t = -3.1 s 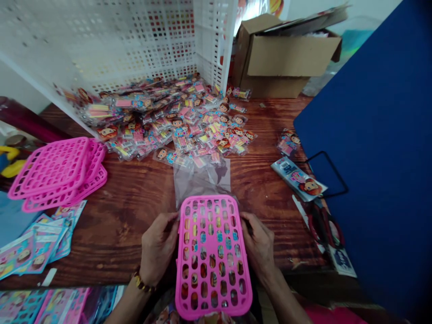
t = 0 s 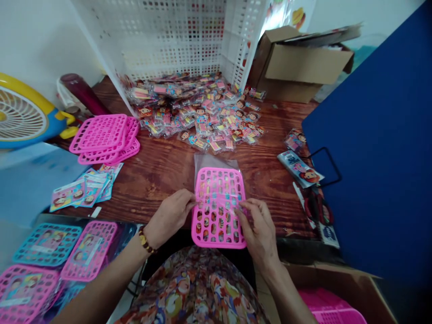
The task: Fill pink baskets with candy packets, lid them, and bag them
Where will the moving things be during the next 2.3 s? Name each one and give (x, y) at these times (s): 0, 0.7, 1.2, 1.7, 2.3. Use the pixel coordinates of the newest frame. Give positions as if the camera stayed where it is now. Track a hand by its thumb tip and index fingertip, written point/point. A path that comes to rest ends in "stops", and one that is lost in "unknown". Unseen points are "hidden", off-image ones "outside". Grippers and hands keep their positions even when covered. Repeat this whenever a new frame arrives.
clear plastic bag: (217, 173) (226, 169) (223, 165) (220, 163) (224, 163)
left hand: (196, 202)/(196, 207) (197, 228)/(199, 219) (209, 239)/(187, 200) (197, 228)/(181, 202) (215, 237)/(208, 210)
right hand: (240, 211)/(238, 205) (256, 234)/(249, 233) (234, 246)/(247, 211) (246, 222)/(242, 216) (248, 230)/(242, 224)

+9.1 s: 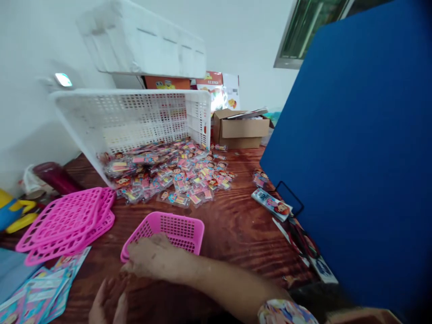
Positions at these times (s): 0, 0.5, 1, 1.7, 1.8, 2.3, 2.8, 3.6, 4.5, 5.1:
empty pink basket: (167, 238) (146, 239) (121, 239) stops
stack of candy packets: hidden hidden (211, 204) (222, 238) (229, 239) (199, 244) (232, 236) (232, 217) (218, 207) (226, 207)
right hand: (128, 265)/(135, 262) (201, 178)/(206, 172) (195, 216)/(204, 204) (228, 240)/(231, 235) (235, 237)/(238, 237) (196, 244)/(195, 232) (229, 237)/(229, 227) (238, 217)/(232, 208) (221, 212)/(217, 202) (231, 210)/(228, 204)

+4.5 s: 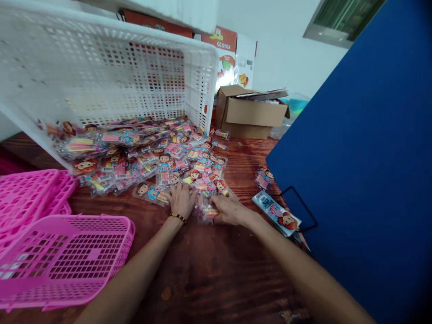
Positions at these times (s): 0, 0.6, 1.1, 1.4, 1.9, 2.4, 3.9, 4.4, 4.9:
stack of candy packets: (211, 212) (220, 213) (250, 213) (226, 239) (177, 286) hidden (206, 252) (233, 252) (211, 257)
left hand: (194, 191)/(191, 191) (201, 193)/(205, 188) (218, 244)/(225, 233) (184, 239)/(189, 239) (149, 281)/(159, 274) (168, 245)/(176, 233) (185, 233)/(188, 227) (189, 237)/(188, 244) (213, 301)/(215, 309)
right hand: (214, 219)/(210, 204) (226, 219)/(223, 209) (247, 213)/(246, 202) (228, 245)/(223, 234) (182, 284)/(178, 274) unknown

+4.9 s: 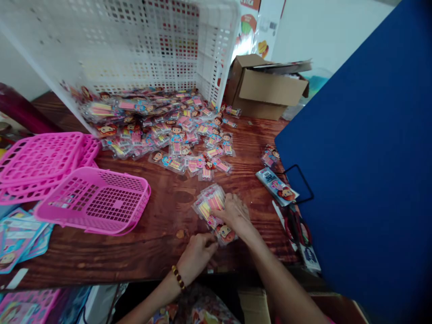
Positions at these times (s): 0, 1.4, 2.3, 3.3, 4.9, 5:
stack of candy packets: (216, 214) (203, 212) (200, 229) (204, 231) (206, 231) (207, 230)
stack of candy packets: hidden hidden hidden (235, 157) hidden (217, 193)
left hand: (217, 241)/(218, 246) (202, 225)/(194, 191) (198, 240)/(197, 216) (186, 238)/(196, 219) (193, 238)/(199, 218) (193, 239)/(198, 220)
right hand: (213, 211)/(223, 200) (214, 226)/(209, 207) (215, 240)/(208, 221) (224, 166)/(224, 162) unknown

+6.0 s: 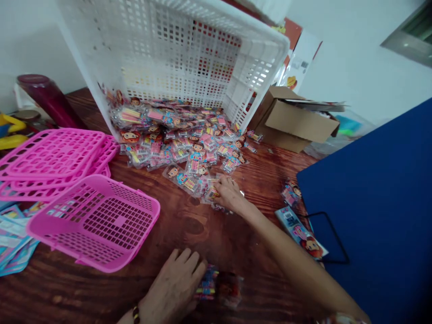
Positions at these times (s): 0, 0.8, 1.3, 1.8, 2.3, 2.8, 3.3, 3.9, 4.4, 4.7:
stack of candy packets: (215, 285) (216, 286) (217, 286) (216, 282) (217, 283) (220, 291) (218, 289) (218, 285) (210, 293) (208, 294)
stack of candy packets: (217, 195) (221, 193) (235, 204) (234, 210) (214, 218) (202, 229) (203, 235) (200, 241) (200, 256) (203, 264)
left hand: (198, 300)/(207, 263) (200, 301)/(207, 263) (200, 300)/(207, 263) (201, 301)/(207, 262) (202, 299)/(207, 262) (205, 308)/(210, 268) (208, 304)/(210, 268) (203, 288)/(209, 265) (201, 305)/(208, 273) (197, 305)/(203, 278)
right hand: (213, 197)/(214, 188) (219, 192)/(215, 184) (239, 199)/(229, 195) (232, 201)/(231, 201) (217, 209)/(203, 198) (192, 218)/(190, 218) (210, 237)/(208, 230) (209, 249)/(207, 233) (204, 268)/(199, 250) (211, 273)/(200, 254)

